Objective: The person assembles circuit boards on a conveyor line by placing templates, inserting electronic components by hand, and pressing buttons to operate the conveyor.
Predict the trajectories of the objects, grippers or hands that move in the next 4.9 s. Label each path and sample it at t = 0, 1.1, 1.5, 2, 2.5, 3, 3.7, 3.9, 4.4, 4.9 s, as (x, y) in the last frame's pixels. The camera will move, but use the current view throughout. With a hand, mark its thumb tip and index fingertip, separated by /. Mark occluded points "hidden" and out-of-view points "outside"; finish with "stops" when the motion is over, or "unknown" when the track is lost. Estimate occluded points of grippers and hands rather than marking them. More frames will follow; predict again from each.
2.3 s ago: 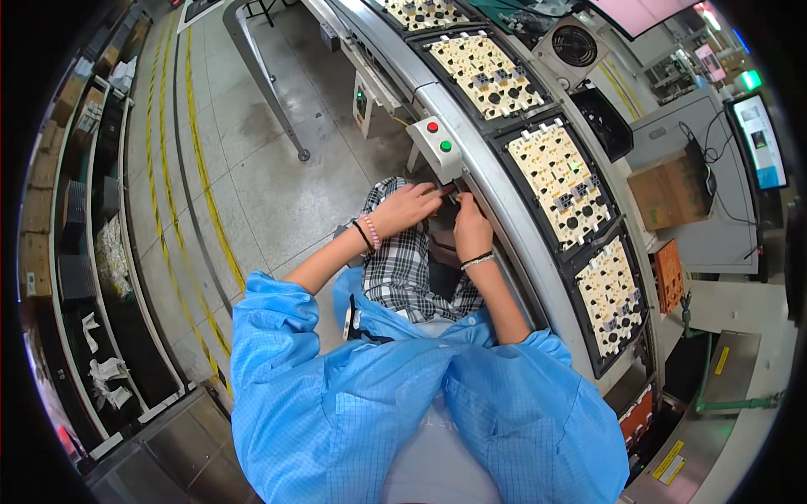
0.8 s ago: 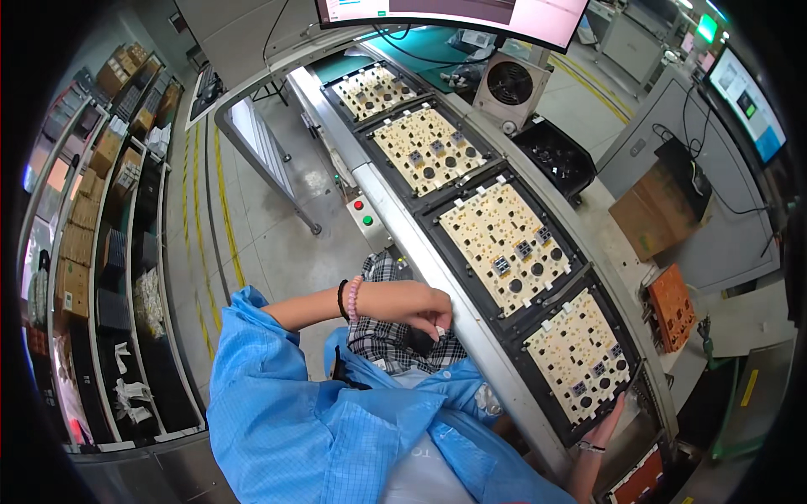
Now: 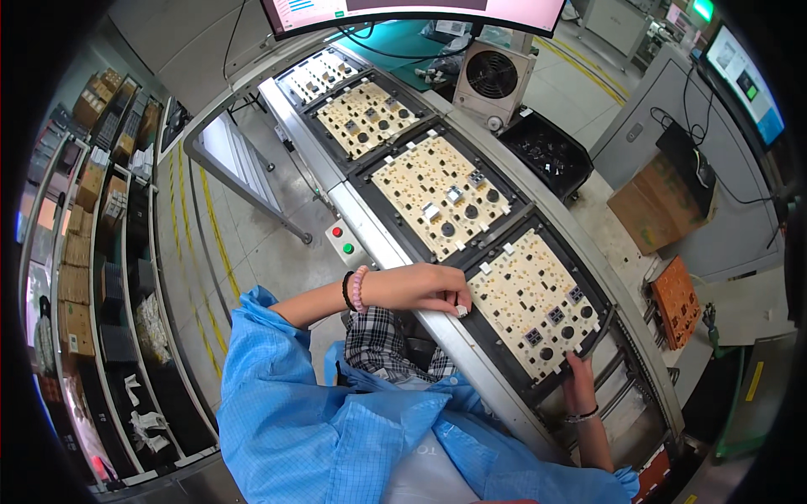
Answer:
left hand: (457, 314)/(467, 306) (524, 226)/(525, 219) (518, 239)/(526, 226) (525, 226)/(528, 221) (514, 231)/(530, 224) (506, 231)/(531, 224) (514, 260)/(530, 225) (497, 279)/(515, 239) (497, 288)/(514, 245) (466, 301)/(496, 267)
right hand: (569, 352)/(575, 332) (609, 356)/(602, 339) (608, 354)/(603, 339) (613, 348)/(608, 335) (607, 348)/(600, 337) (613, 345)/(607, 334) (605, 351)/(601, 320) (591, 372)/(588, 341) (584, 369)/(583, 344) (558, 386)/(564, 366)

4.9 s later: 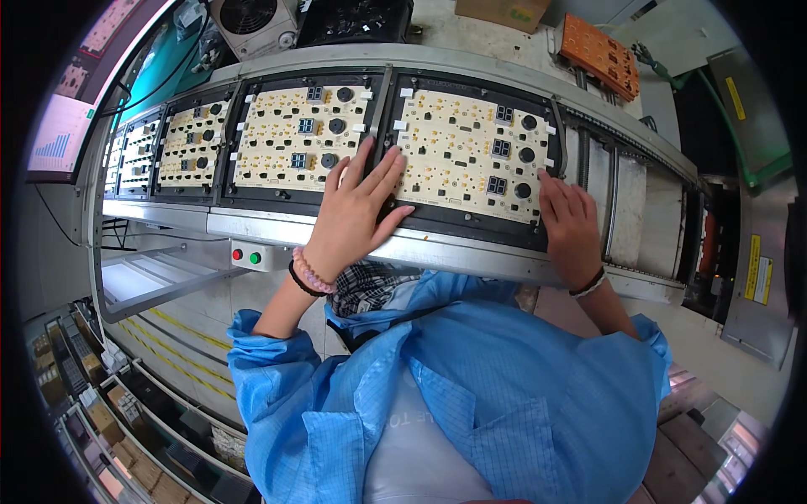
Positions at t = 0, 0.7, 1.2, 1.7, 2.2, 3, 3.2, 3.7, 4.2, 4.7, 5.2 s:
left hand: (405, 208)/(405, 156) (507, 230)/(506, 184) (385, 63)/(388, 48) (343, 32)/(344, 31) (342, 34)/(340, 31) (312, 31)/(309, 29) (314, 31)/(312, 28) (352, 8)/(353, 3) (543, 158)/(545, 150) (539, 173)/(549, 171) (539, 167)/(556, 172)
right hand: (552, 214)/(543, 192) (527, 154)/(510, 129) (450, 29)/(428, 30) (368, 34)/(368, 24) (372, 14)/(373, 20) (577, 183)/(570, 180) (548, 211)/(549, 204) (542, 215)/(546, 182) (542, 218)/(547, 183) (582, 217)/(582, 187) (602, 180)/(598, 167)

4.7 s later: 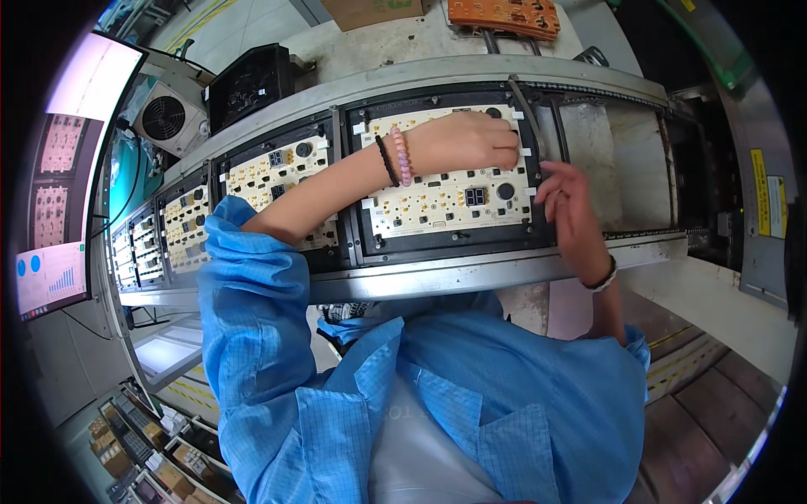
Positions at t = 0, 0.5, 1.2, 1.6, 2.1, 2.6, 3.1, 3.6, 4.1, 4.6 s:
orange perforated template plate: (503, 9) (503, 9) (503, 9) (503, 9) (503, 9) outside (466, 0) (429, 164) (443, 164) (434, 167)
left hand: (496, 164)/(505, 159) (495, 159)/(513, 158) (406, 305)/(414, 298) (398, 298)/(407, 293) (390, 299)/(400, 294) (383, 299)/(393, 293) (379, 295)/(389, 290) (403, 240)/(426, 207) (426, 241)/(440, 203) (439, 263)/(443, 202)
right hand: (551, 194)/(543, 164) (559, 152)/(551, 140) (512, 123)/(512, 119) (519, 126)/(515, 113) (517, 126)/(506, 86) (511, 45)/(498, 15) (498, 4)/outside (467, 83)/(463, 83) (497, 118)/(471, 101) (530, 79)/(521, 63)

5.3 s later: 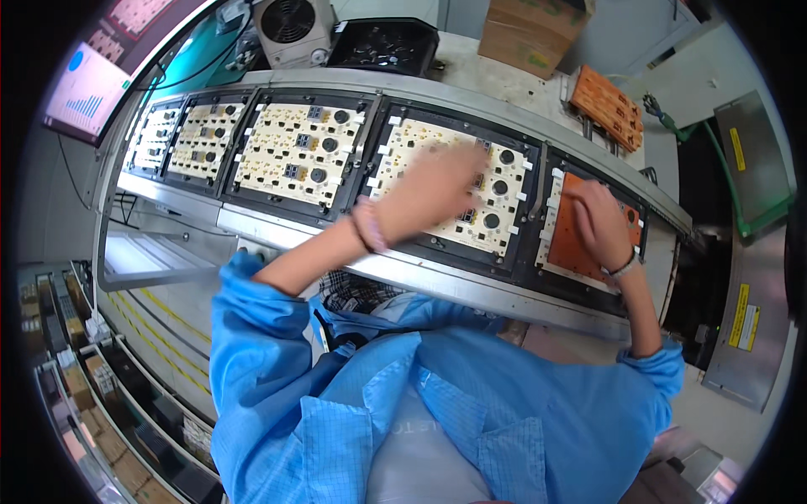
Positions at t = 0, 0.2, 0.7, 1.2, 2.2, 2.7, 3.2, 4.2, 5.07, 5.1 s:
left hand: (479, 208)/(484, 169) (401, 155)/(395, 115) (408, 165)/(393, 122) (394, 196)/(391, 148) (463, 261)/(471, 216) (470, 265)/(473, 221) (379, 167)/(382, 128) (333, 57)/(336, 59) (381, 33)/(388, 26) (397, 42)/(405, 35)
right hand: (579, 205)/(573, 193) (554, 190)/(536, 165) (551, 188)/(528, 164) (542, 226)/(522, 197) (499, 217)/(484, 176) (508, 167)/(494, 144) (381, 63)/(377, 56) (439, 82)/(426, 81) (507, 245)/(512, 210) (507, 245)/(513, 210)

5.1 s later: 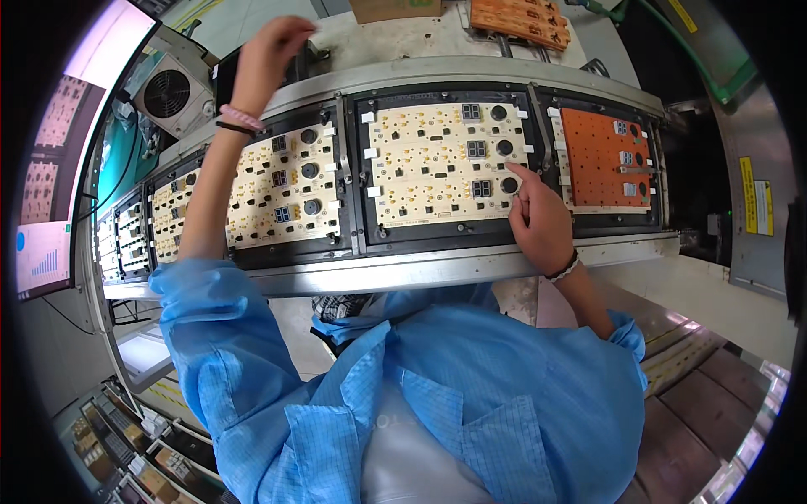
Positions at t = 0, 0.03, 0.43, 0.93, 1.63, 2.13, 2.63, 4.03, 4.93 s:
orange perforated template plate: (520, 18) (520, 18) (520, 18) (520, 18) (520, 18) (520, 18) (520, 18) (520, 18) (464, 4)
left hand: (305, 36)/(309, 26) (327, 38)/(331, 28) (503, 148)/(507, 139) (501, 156)/(506, 155) (422, 247)/(444, 236) (402, 286)/(415, 276) (394, 286)/(407, 276) (367, 286)/(381, 276) (358, 284)/(371, 277)
right hand: (520, 200)/(513, 164) (520, 200)/(514, 164) (517, 198)/(513, 156) (572, 180)/(560, 149) (525, 128)/(512, 121) (513, 127)/(498, 81) (509, 107)/(509, 85) (504, 116)/(513, 107) (494, 28)/(485, 5)

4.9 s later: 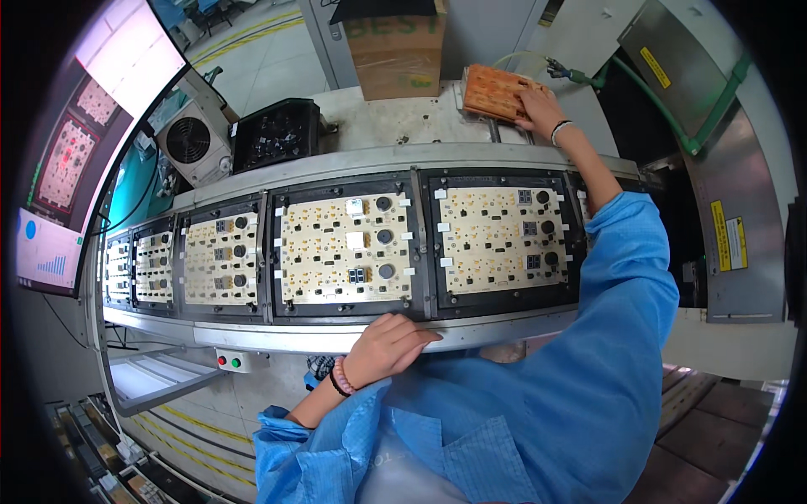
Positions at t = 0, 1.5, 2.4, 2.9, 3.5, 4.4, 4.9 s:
orange perforated template plate: (504, 96) (508, 236) stops
left hand: (421, 344)/(435, 337) (481, 331)/(492, 267) (403, 287)/(396, 230) (304, 239)/(289, 205) (307, 268)/(287, 225) (301, 312)/(287, 268) (372, 322)/(363, 272)
right hand: (523, 117)/(516, 95) (544, 188)/(534, 169) (478, 214)/(472, 206) (447, 215)/(412, 196) (447, 234)/(415, 213) (451, 290)/(422, 272) (406, 251)/(376, 227)

